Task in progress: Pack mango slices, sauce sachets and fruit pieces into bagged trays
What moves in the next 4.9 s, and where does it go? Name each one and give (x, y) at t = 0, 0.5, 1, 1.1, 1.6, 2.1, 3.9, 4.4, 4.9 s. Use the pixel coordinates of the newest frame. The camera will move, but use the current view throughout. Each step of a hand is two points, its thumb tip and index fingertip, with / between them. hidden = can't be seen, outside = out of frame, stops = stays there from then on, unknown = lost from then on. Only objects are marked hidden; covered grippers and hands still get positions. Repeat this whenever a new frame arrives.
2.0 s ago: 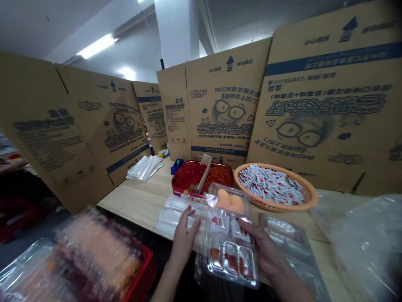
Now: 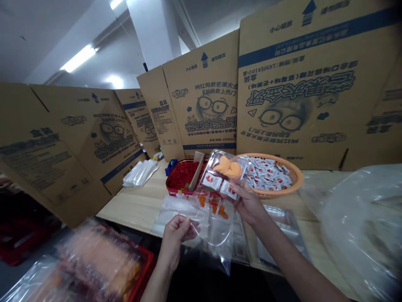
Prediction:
clear tray filled with mango, sachets and fruit: (217, 185) (214, 187) (210, 191) (209, 191) (207, 191) (200, 198) outside outside hidden
clear plastic tray lid: (217, 185) (214, 187) (210, 191) (209, 191) (207, 191) (200, 198) outside outside hidden
small clear packing bag: (207, 228) (207, 227) (207, 229) (205, 228) (202, 221) (201, 227) outside outside hidden
left hand: (190, 218)/(190, 226) (190, 217)/(192, 220) (189, 218)/(192, 212) (186, 216)/(188, 209) (182, 217)/(182, 208) (185, 212)/(186, 209) outside unknown
right hand: (231, 185)/(233, 182) (227, 187)/(229, 185) (220, 190)/(223, 187) (220, 190)/(223, 187) (217, 189)/(221, 187) (208, 195)/(211, 192) (145, 250)/(149, 239) (165, 255)/(164, 250) outside

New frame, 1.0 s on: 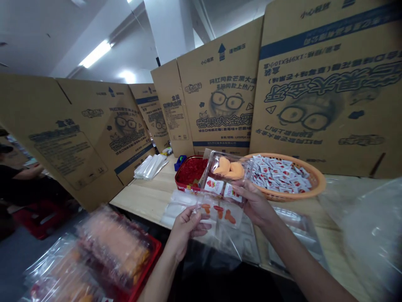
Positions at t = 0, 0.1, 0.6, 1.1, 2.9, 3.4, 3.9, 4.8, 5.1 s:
clear tray filled with mango, sachets and fruit: (223, 188) (221, 188) (220, 187) (213, 194) outside outside hidden hidden hidden
clear plastic tray lid: (223, 188) (221, 188) (220, 187) (213, 194) outside outside hidden hidden hidden
small clear packing bag: (219, 225) (216, 224) (214, 217) (213, 222) outside outside hidden hidden hidden
large translucent plastic bag: (374, 235) (374, 235) (374, 235) (374, 235) (374, 235) (374, 235) (374, 235) outside outside
left hand: (201, 212)/(202, 207) (197, 211)/(199, 204) (194, 211)/(193, 203) (197, 206)/(197, 203) outside unknown
right hand: (235, 187)/(237, 185) (235, 188)/(237, 185) (231, 187)/(234, 184) (221, 192)/(224, 189) (158, 238)/(162, 229) (175, 245)/(174, 241) outside outside outside

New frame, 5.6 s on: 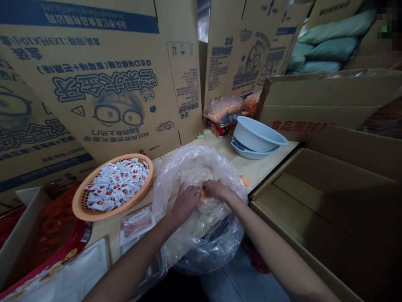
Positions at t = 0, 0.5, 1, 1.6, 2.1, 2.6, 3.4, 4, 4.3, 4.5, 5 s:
large translucent plastic bag: (198, 201) (193, 201) (196, 199) (196, 199) (190, 178) (188, 168) stops
mango slices: (203, 194) (207, 169) (183, 197) (137, 227) (134, 223) stops
mango slices: (245, 180) (245, 180) (245, 180) (244, 179) (244, 172) (239, 175) (239, 176) (240, 164) (200, 152) (190, 163) (192, 163)
small red fruit scraps: hidden hidden hidden hidden (231, 183) (231, 183) (233, 181) (239, 170) (208, 170) (188, 171) (188, 171)
left hand: (197, 197)/(198, 197) (190, 192)/(195, 192) (189, 207)/(185, 192) (151, 229)/(153, 213) (204, 190)/(209, 185) (206, 184)/(210, 178) (238, 195)/(230, 174) (240, 172)/(237, 164) (204, 161)/(200, 151) (191, 168)/(188, 157) (187, 176)/(187, 168)
right hand: (207, 194)/(204, 190) (211, 170)/(214, 166) (185, 199)/(187, 191) (247, 184)/(243, 172) (247, 173)/(244, 168) (242, 176)/(240, 168) (240, 188)/(237, 169) (239, 169)/(235, 162) (206, 156)/(201, 149) (225, 165)/(221, 160) (234, 174)/(232, 175)

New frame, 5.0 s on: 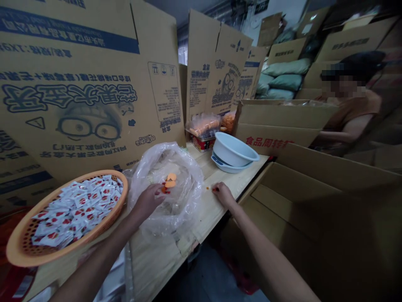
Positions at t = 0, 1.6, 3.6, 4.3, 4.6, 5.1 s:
large translucent plastic bag: (166, 189) (168, 187) (227, 134) hidden hidden hidden
clear compartment tray: (112, 273) (112, 273) (112, 273) (112, 273) (106, 293) outside
right hand: (214, 190)/(212, 191) (197, 169)/(197, 166) (208, 153)/(212, 142) (90, 257)/(90, 247) (112, 243)/(111, 237) (107, 244)/(107, 241)

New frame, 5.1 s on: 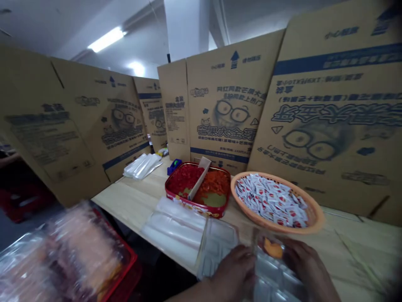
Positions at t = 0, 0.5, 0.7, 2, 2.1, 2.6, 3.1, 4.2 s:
clear compartment tray: (276, 273) (280, 287) (286, 291) (278, 285) (278, 283) (281, 287) stops
left hand: (256, 281)/(260, 262) outside outside outside/(267, 279) outside/(271, 285) outside/(271, 287) outside/(271, 288) outside/(269, 287)
right hand: (285, 245)/(279, 240) (269, 247)/(262, 245) (267, 249)/(261, 248) (285, 247)/(277, 240) (283, 245)/(276, 241) (281, 245)/(273, 238) (284, 242)/(277, 236) (285, 244)/(277, 241)

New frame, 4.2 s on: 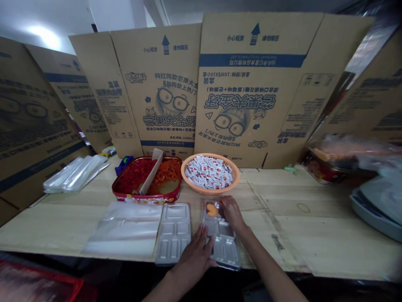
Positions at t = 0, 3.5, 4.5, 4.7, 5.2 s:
mango slices: (212, 210) (153, 172) (129, 174) (120, 177) (121, 179)
clear compartment tray: (220, 233) (143, 169) (126, 170) (118, 173) (119, 176)
white and red sauce sachet: hidden (141, 171) (116, 174) (108, 178) (110, 180)
white and red sauce sachet: hidden (210, 167) (131, 168) (123, 172) (123, 173)
left hand: (215, 267)/(213, 238) (137, 175)/(140, 164) (112, 180)/(115, 169) (104, 183)/(108, 173) (106, 185)/(108, 176)
right hand: (222, 202)/(217, 203) (203, 163)/(207, 169) (168, 171)/(167, 169) (166, 170)/(165, 168) (159, 163)/(160, 164)

